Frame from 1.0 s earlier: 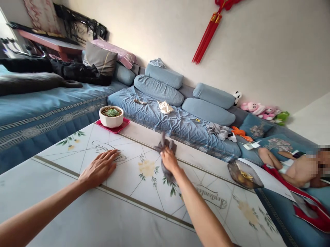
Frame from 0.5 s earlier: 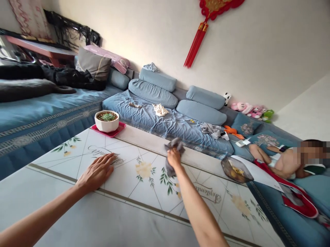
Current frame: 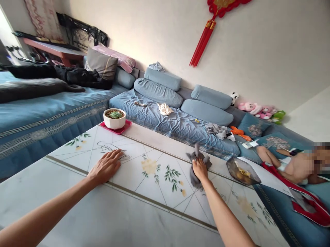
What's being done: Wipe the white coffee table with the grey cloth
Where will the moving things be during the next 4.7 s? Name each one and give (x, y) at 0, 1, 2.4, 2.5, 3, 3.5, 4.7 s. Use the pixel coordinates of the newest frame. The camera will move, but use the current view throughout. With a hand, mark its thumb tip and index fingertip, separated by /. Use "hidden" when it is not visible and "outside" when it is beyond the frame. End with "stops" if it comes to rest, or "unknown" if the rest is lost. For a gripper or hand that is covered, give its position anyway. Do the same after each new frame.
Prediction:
grey cloth: (199, 166) (138, 197) (146, 188) (150, 208) (149, 200) (137, 196) (155, 211)
right hand: (190, 160)/(188, 156) (137, 202)/(135, 190) (141, 193)/(143, 182) (143, 214)/(144, 198) (143, 206)/(144, 192) (131, 206)/(128, 192) (147, 213)/(148, 199)

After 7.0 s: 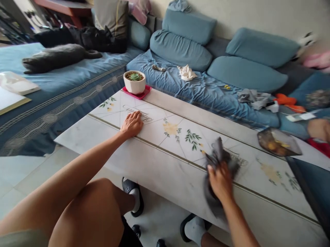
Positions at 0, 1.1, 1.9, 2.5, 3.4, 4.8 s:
grey cloth: (219, 172) (222, 183) (212, 153) (211, 174) (215, 141) (236, 151)
right hand: (207, 166)/(209, 158) (214, 178)/(214, 166) (207, 153)/(208, 146) (209, 169)/(208, 159) (205, 137)/(207, 133) (228, 144)/(229, 140)

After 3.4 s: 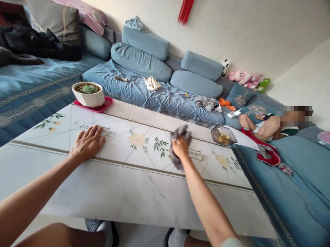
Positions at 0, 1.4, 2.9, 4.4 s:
grey cloth: (180, 144) (197, 149) (197, 161) (183, 168)
right hand: (171, 142)/(173, 138) (190, 144)/(192, 140) (190, 155)/(192, 151) (177, 172)/(179, 157)

